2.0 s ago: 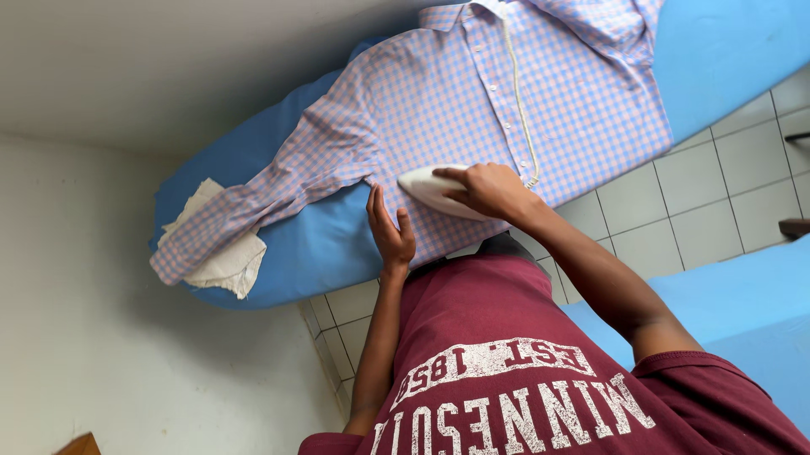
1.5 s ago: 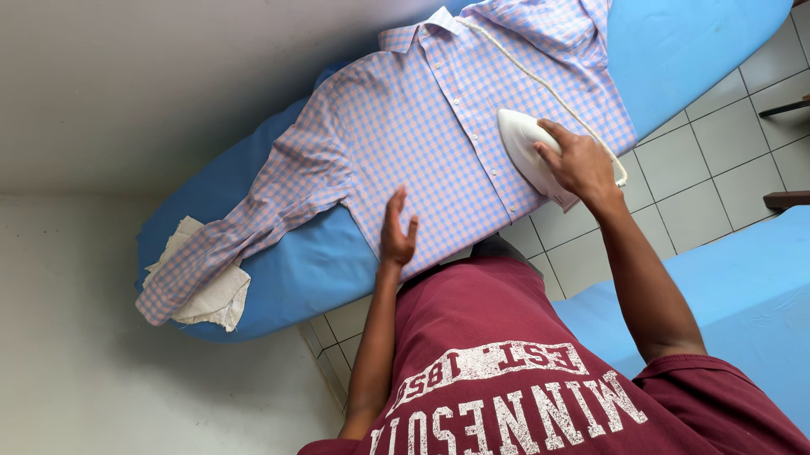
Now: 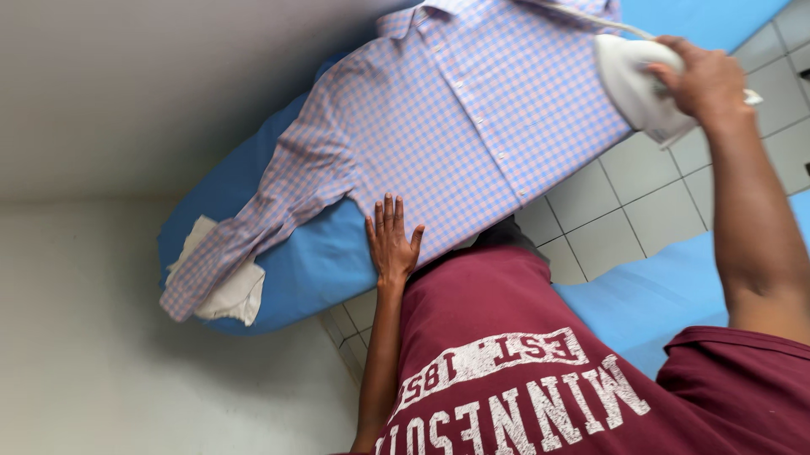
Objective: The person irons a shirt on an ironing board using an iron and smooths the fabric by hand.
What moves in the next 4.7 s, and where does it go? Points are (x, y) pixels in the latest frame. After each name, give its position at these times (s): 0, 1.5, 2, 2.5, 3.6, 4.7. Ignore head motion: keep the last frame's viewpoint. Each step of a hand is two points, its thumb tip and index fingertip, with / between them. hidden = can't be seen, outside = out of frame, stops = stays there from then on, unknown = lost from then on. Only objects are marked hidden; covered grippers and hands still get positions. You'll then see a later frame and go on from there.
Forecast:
white clothes iron: (643, 86) (390, 84) hidden hidden (649, 144) (629, 112)
left hand: (423, 227)/(397, 199) (407, 253)/(378, 235) (440, 220)/(410, 202) (542, 160)/(510, 135) (551, 187)/(514, 165) (539, 183)/(503, 162)
right hand: (646, 67)/(663, 42) (382, 76)/(368, 53) unknown

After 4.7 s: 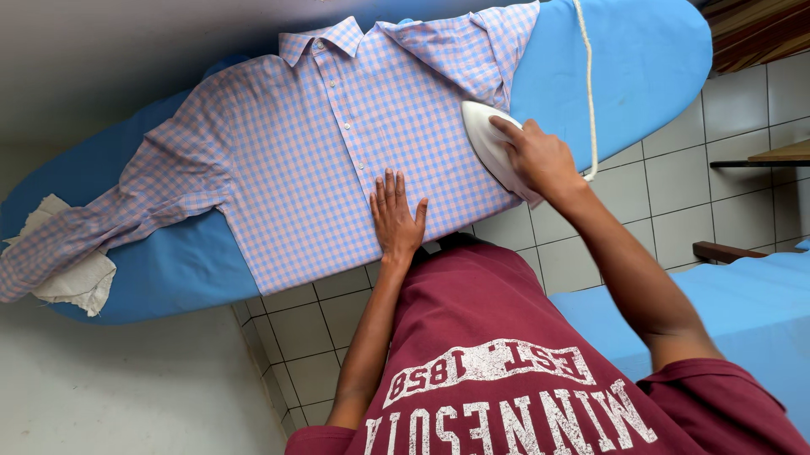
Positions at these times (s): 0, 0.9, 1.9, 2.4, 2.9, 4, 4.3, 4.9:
white clothes iron: (499, 149) (400, 164) (574, 149) (686, 68) (681, 67) (636, 26) stops
pink and blue checked shirt: (353, 149) (353, 149) (353, 149) (353, 149) (353, 149) (353, 149) (363, 156) (371, 177)
left hand: (426, 200)/(397, 175) (413, 222)/(386, 198) (334, 196)/(297, 179) (297, 195)/(300, 193) (330, 228)/(347, 213) (272, 275)/(257, 283) (277, 274)/(268, 272) (274, 293)/(280, 288)
right hand: (505, 145)/(494, 118) (402, 166)/(388, 141) (586, 142)/(578, 111) (751, 27)/(729, 41) (734, 35)/(709, 31) (558, 187)/(555, 179) (514, 193)/(513, 191) (534, 211)/(537, 209)

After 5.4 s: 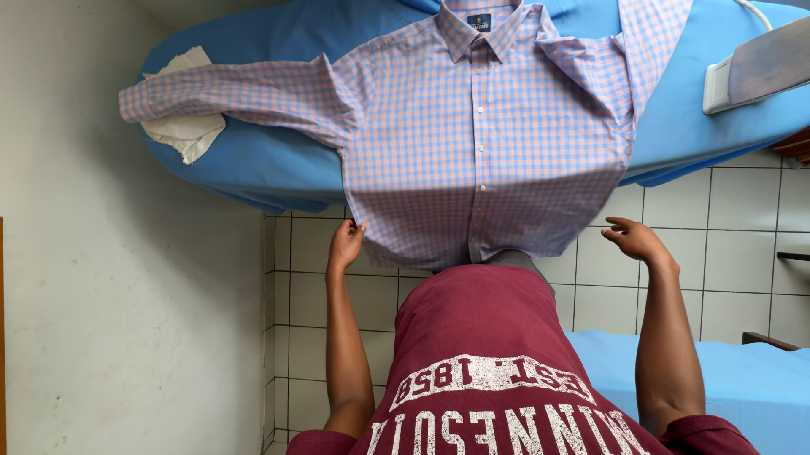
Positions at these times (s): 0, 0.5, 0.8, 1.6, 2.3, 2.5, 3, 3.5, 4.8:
pink and blue checked shirt: (480, 139) (495, 128) (495, 128) (495, 128) (495, 128) (495, 128) (495, 128) (482, 126) (466, 130)
blue ironing board cover: (478, 95) (478, 95) (492, 101) (478, 118) (459, 118) (458, 119) (488, 115) stops
left hand: (364, 224)/(360, 228) (401, 128)/(383, 118) (473, 47)/(446, 30) outside outside outside (346, 16)/(333, 3) (242, 114)/(227, 108) (322, 186)/(312, 193)
right hand: (603, 230)/(608, 221) (610, 50)/(610, 39) outside outside (588, 11)/(598, 16) outside (646, 73)/(648, 53) (585, 113)/(611, 90) (632, 180)/(651, 180)

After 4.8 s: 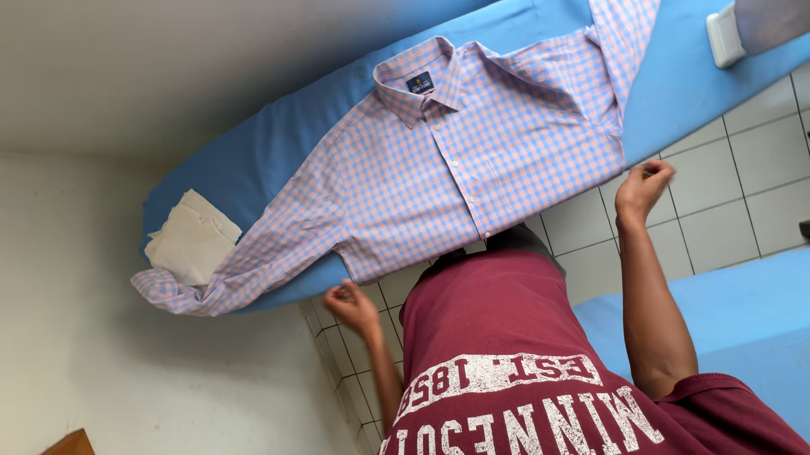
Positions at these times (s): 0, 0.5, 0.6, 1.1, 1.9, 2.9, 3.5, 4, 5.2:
pink and blue checked shirt: (456, 171) (461, 177) (470, 176) (475, 167) (473, 128) (512, 145) (476, 163) (472, 172) (455, 181)
left hand: (344, 279)/(337, 288) (374, 280)/(367, 283) (382, 278)/(379, 284) (425, 261)/(405, 262) (530, 116)/(507, 88) (590, 93)/(563, 65) (588, 84)/(548, 64) (599, 76)/(558, 55) (534, 215)/(511, 197)
right hand: (635, 163)/(654, 156) (612, 190)/(611, 194) (617, 190)/(619, 194) (650, 116)/(663, 115) outside (676, 134)/(674, 102) (748, 115)/(706, 120) (797, 122)/(809, 95) (531, 166)/(519, 138)

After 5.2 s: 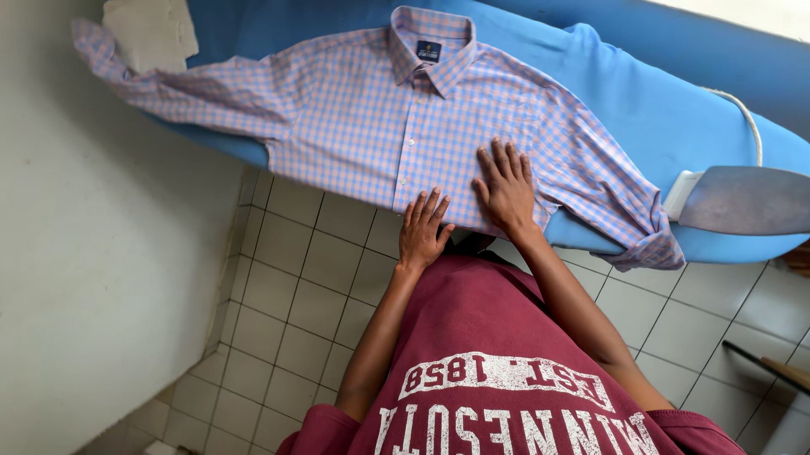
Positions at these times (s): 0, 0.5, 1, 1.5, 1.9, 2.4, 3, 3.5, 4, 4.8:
pink and blue checked shirt: (409, 147) (409, 147) (413, 147) (409, 129) (409, 129) (423, 124) (416, 114) (434, 118) (452, 110) (461, 115)
left hand: (453, 224)/(446, 196) (295, 178)/(269, 178) (282, 189)/(284, 197) (254, 170)/(247, 159) (339, 80)/(324, 47) (330, 35)/(313, 16) (325, 20)/(309, 19) (432, 69)/(429, 51) (519, 21)/(506, 35) (522, 53)/(532, 29)
right hand: (474, 178)/(482, 148) (468, 184)/(478, 151) (463, 176)/(472, 144) (455, 155)/(469, 127) (380, 15)/(402, 8) (392, 17)/(399, 20) (383, 12)/(399, 4) (506, 23)/(509, 12) (527, 71)/(548, 44) (521, 71)/(544, 43)

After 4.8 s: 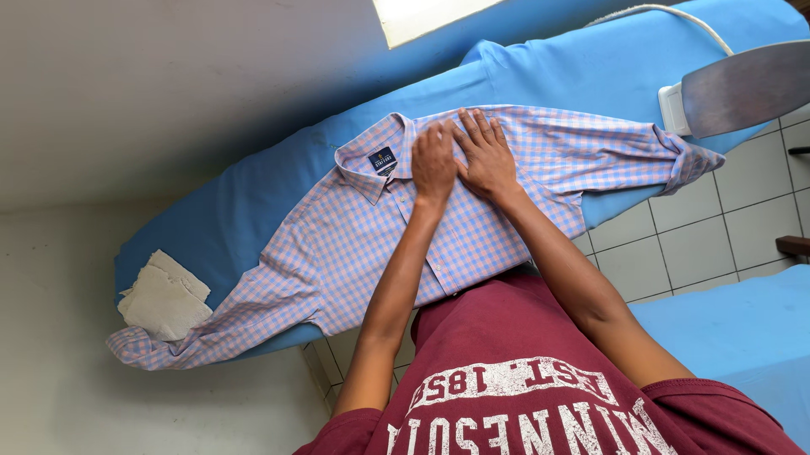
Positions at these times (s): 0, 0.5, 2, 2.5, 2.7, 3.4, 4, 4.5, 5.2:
pink and blue checked shirt: (415, 231) (415, 231) (415, 231) (415, 231) (437, 237) (435, 242) (431, 247) (428, 245) (439, 236)
left hand: (439, 139)/(433, 118) (466, 149)/(444, 119) (495, 162)/(469, 132) (477, 140)/(452, 120) (435, 124)/(409, 134) (422, 129)/(422, 135) (373, 218)/(352, 203) (374, 215)/(349, 196) (330, 241)/(302, 221)
right hand: (449, 155)/(450, 121) (487, 198)/(484, 173) (497, 198)/(499, 167) (492, 198)/(500, 163) (472, 175)/(473, 144) (447, 163)/(440, 130) (430, 162)/(428, 135) (348, 173)/(356, 171) (362, 165)/(363, 153)

